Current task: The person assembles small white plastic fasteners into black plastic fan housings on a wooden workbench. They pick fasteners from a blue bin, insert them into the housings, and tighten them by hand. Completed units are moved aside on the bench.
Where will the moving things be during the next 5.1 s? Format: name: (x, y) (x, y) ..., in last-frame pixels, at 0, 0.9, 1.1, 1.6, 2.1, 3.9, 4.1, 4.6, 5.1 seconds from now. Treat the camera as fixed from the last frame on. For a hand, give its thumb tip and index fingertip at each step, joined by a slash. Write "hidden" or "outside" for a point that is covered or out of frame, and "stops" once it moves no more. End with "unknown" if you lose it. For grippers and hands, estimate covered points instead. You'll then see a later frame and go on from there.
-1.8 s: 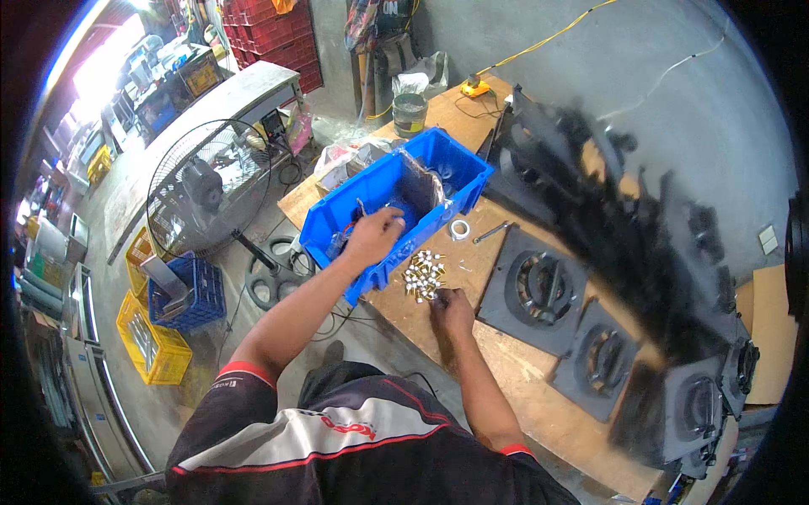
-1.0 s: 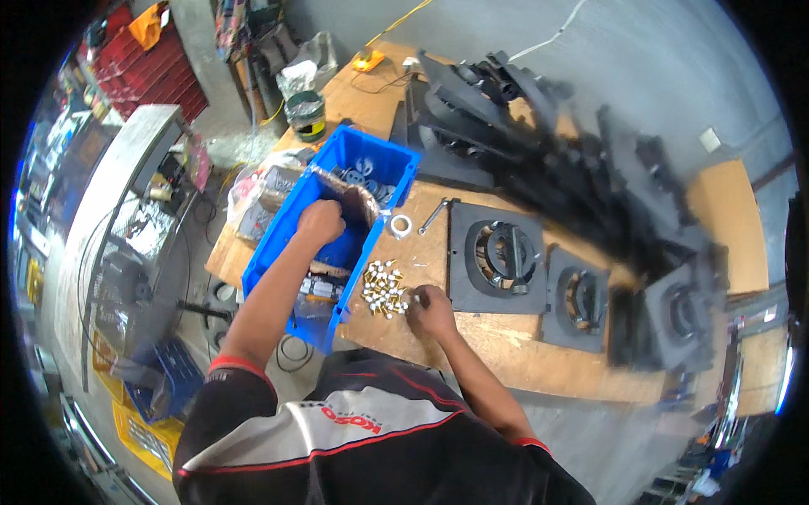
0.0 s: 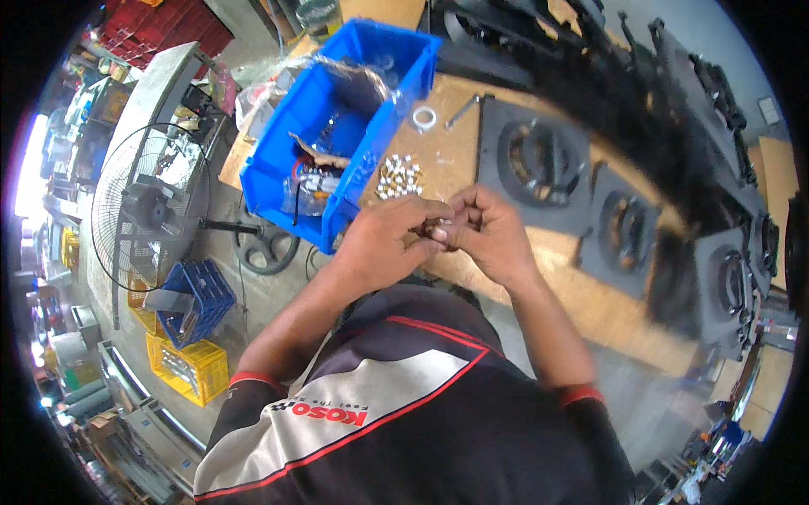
brass fitting with white band: (437, 234) (379, 308) (410, 301) (489, 336) (544, 353) (533, 226) (521, 255) (509, 245) (534, 256)
left hand: (435, 242)/(441, 219) (377, 314)/(379, 310) (406, 306)/(408, 303) (488, 337)/(488, 337) (541, 357)/(540, 353) (531, 229)/(528, 224) (518, 252)/(516, 242) (381, 115)/(378, 108) (379, 92)/(377, 85)
right hand: (435, 229)/(441, 212) (413, 313)/(412, 292) (428, 325)/(429, 299) (482, 356)/(476, 335) (486, 429)/(489, 413) (533, 237)/(539, 221) (511, 258)/(513, 248) (504, 252)/(504, 241) (526, 260)/(525, 256)

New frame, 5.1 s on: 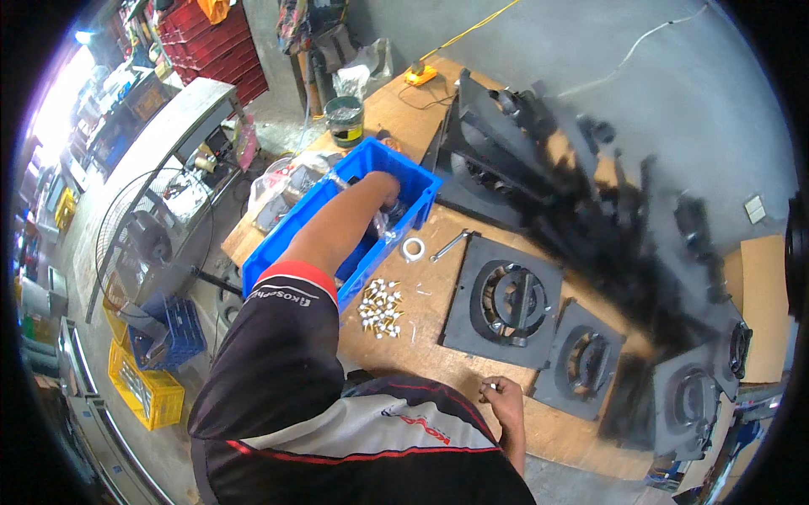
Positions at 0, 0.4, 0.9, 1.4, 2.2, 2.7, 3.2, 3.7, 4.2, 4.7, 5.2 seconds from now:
brass fitting with white band: (490, 385) (490, 409) (511, 377) (505, 381) (509, 353) stops
round silver metal disc: hidden hidden (464, 250) (502, 373) (513, 344) stops
left hand: (384, 209)/(384, 201) (381, 213)/(376, 207) (458, 248)/(468, 233) (495, 372)/(501, 367) (517, 338)/(508, 345) stops
right hand: (482, 388)/(482, 384) (483, 408)/(484, 404) (500, 374)/(500, 369) (505, 377)/(506, 373) (506, 347)/(509, 346) (502, 350)/(509, 351) (505, 351)/(510, 354) (505, 347)/(507, 351) (501, 353)/(506, 353) (504, 353)/(511, 354) (508, 350)/(496, 352)

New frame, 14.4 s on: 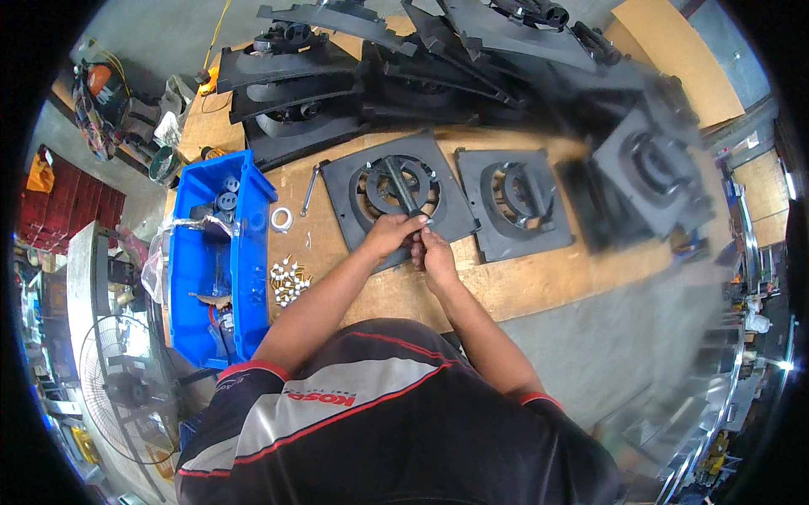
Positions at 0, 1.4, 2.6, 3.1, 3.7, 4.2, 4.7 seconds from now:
round silver metal disc: hidden hidden (373, 284) (442, 275) (428, 284) hidden hidden
left hand: (423, 218)/(421, 232) (233, 210)/(230, 204) (365, 286)/(363, 267) (238, 276)/(233, 270) (212, 267)/(207, 256) (218, 269)/(217, 265) (217, 267)/(219, 261)
right hand: (425, 229)/(414, 241) (473, 267)/(472, 264) (386, 274)/(376, 266) (451, 273)/(449, 255) (428, 269)/(428, 254) (376, 285)/(370, 272) (392, 287)/(388, 273)

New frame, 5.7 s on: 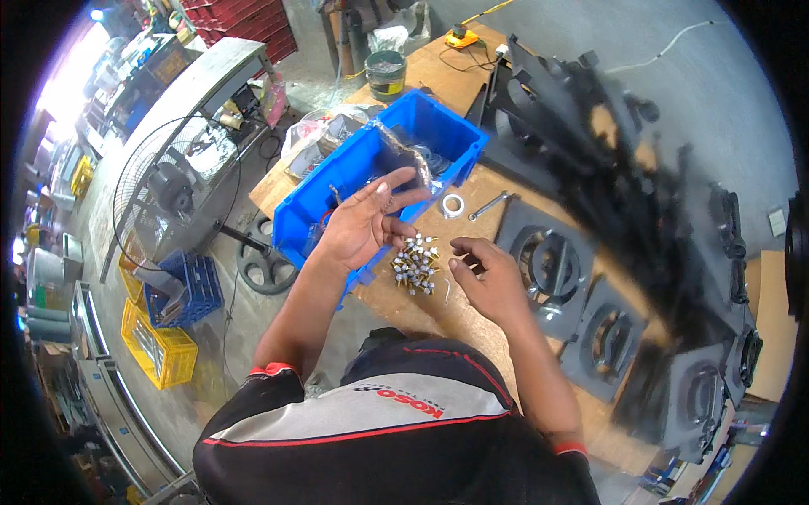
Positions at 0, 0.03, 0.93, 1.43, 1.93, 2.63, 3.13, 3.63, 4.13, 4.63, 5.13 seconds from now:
round silver metal disc: hidden hidden (500, 355) hidden hidden hidden (539, 365) (540, 357) (612, 385) stops
brass fitting with white band: hidden hidden hidden (436, 238) (434, 249) (520, 325) (529, 391) (537, 429) (565, 395) (588, 370) (594, 370)
left hand: (380, 183)/(408, 174) (377, 181)/(404, 173) (338, 194)/(354, 181) (345, 237)/(361, 259) (413, 265)/(417, 264) (510, 320)/(512, 307) (518, 368)/(526, 354) (522, 354)/(533, 342) (597, 366)/(612, 367) (596, 369)/(608, 373) (593, 364)/(609, 374)
right hand: (454, 267)/(455, 247) (450, 263)/(451, 244) (384, 214)/(386, 219) (438, 234)/(440, 232) (440, 253)/(433, 241) (516, 333)/(520, 321) (522, 397)/(529, 387) (534, 430)/(535, 427) (565, 395)/(564, 391) (586, 368)/(588, 368) (593, 368)/(595, 368)

